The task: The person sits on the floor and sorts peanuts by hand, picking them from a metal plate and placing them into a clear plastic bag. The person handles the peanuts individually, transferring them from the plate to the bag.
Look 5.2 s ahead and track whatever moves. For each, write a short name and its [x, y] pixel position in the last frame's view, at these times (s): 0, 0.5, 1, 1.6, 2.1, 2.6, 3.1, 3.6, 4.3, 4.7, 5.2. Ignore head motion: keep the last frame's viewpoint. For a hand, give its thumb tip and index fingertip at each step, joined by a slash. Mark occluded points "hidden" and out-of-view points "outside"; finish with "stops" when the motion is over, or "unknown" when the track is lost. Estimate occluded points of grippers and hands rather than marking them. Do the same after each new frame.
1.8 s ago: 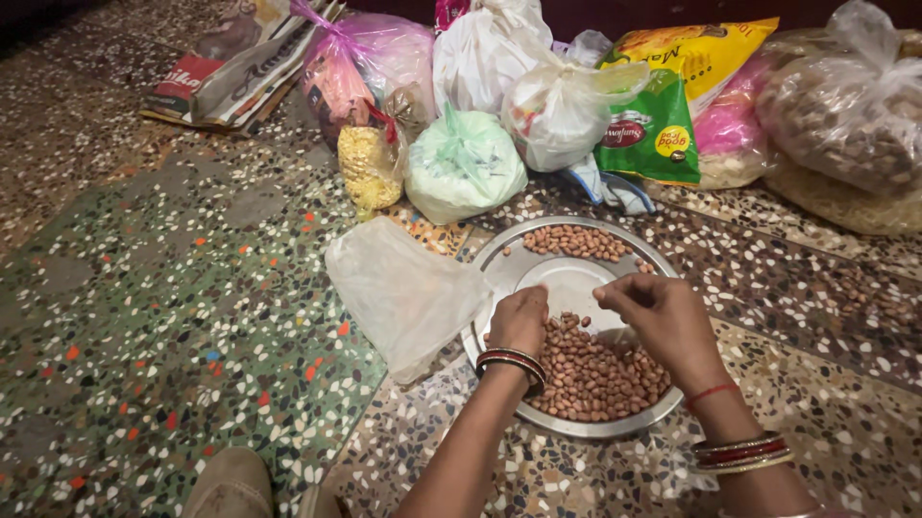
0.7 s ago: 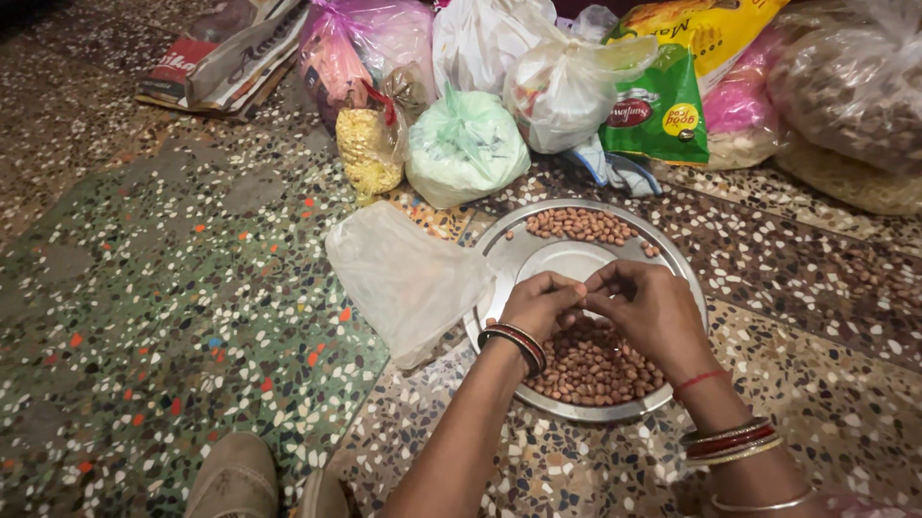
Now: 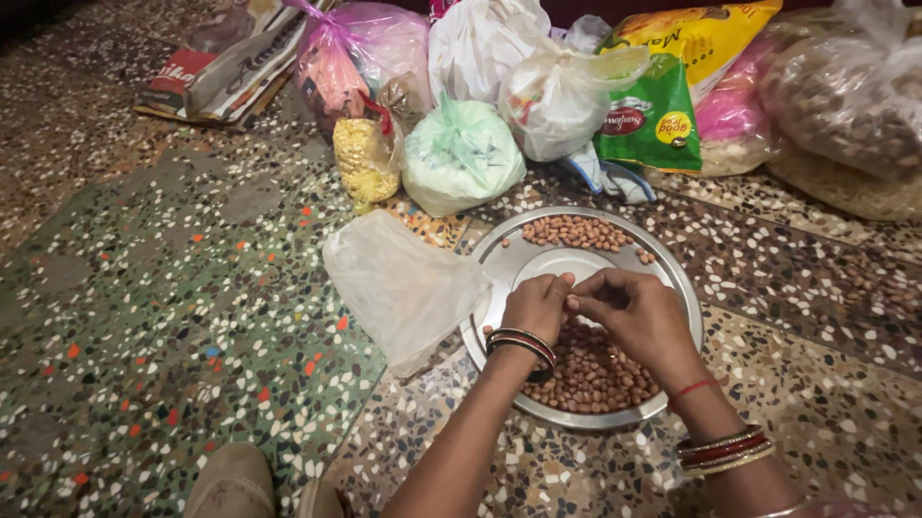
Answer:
round steel plate of peanuts: [581, 317] [581, 317] [581, 317] [581, 317] [581, 317] [582, 319] [589, 289] stops
left hand: [571, 273]/[567, 304] [582, 254]/[591, 253] [633, 246]/[644, 250] [576, 246]/[589, 235] [564, 354]/[560, 307] [546, 431]/[569, 319] [557, 393]/[568, 279] [560, 313]/[565, 297] [558, 300]/[565, 299] [557, 311]/[564, 298] [566, 283]/[549, 283]
right hand: [576, 306]/[582, 298] [633, 260]/[621, 245] [652, 282]/[639, 250] [637, 264]/[623, 240] [594, 353]/[586, 311] [581, 416]/[568, 312] [580, 368]/[587, 274] [588, 320]/[587, 292] [591, 304]/[588, 291] [590, 304]/[588, 288] [586, 298]/[584, 283]

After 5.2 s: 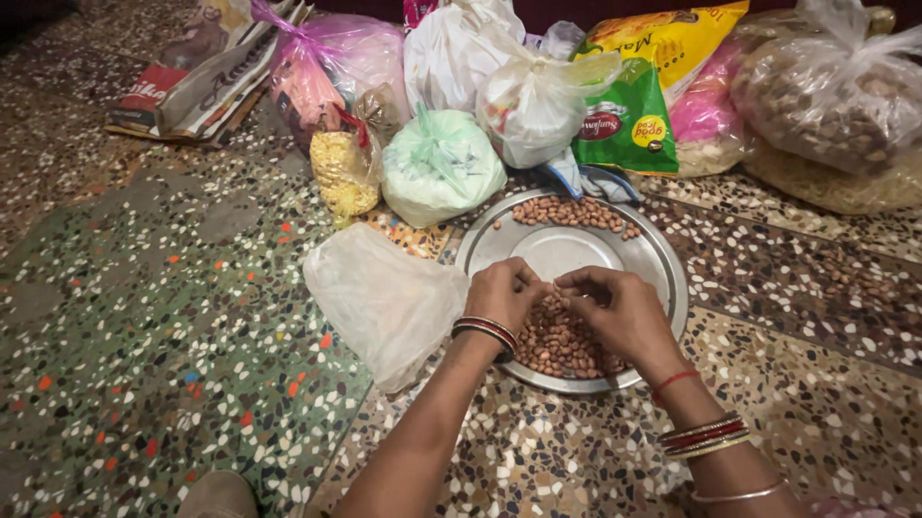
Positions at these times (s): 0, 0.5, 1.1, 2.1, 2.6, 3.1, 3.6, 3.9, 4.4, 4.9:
left hand: [549, 286]/[532, 287] [571, 265]/[558, 292] [552, 311]/[570, 282] [546, 270]/[563, 281] [570, 271]/[581, 271] [603, 225]/[596, 224] [588, 237]/[603, 228] [564, 275]/[576, 269] [540, 289]/[548, 284] [548, 307]/[553, 295]
right hand: [569, 301]/[566, 285] [576, 290]/[575, 276] [590, 292]/[586, 285] [565, 275]/[558, 280] [588, 272]/[587, 239] [623, 258]/[622, 235] [656, 260]/[646, 239] [625, 291]/[610, 270] [607, 314]/[590, 298] [598, 324]/[582, 301]

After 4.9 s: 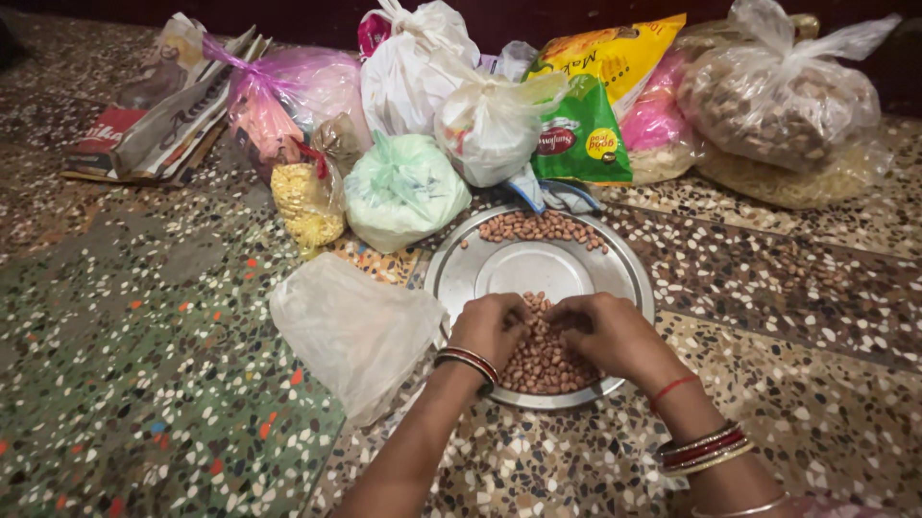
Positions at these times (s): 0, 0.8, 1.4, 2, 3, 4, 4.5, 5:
light blue cloth: [550, 194] [550, 194] [550, 194] [550, 194] [550, 194] [667, 211] [633, 301] [642, 302]
left hand: [522, 329]/[526, 317] [514, 344]/[518, 332] [513, 373]/[515, 370] [494, 356]/[500, 352] [514, 341]/[524, 336] [661, 207]/[643, 234] [564, 391]/[556, 327] [564, 405]/[565, 370]
right hand: [571, 343]/[554, 321] [543, 356]/[535, 346] [551, 386]/[546, 380] [556, 404]/[549, 401] [545, 328]/[550, 339] [746, 218]/[656, 219] [678, 273]/[636, 256] [819, 286]/[685, 246]

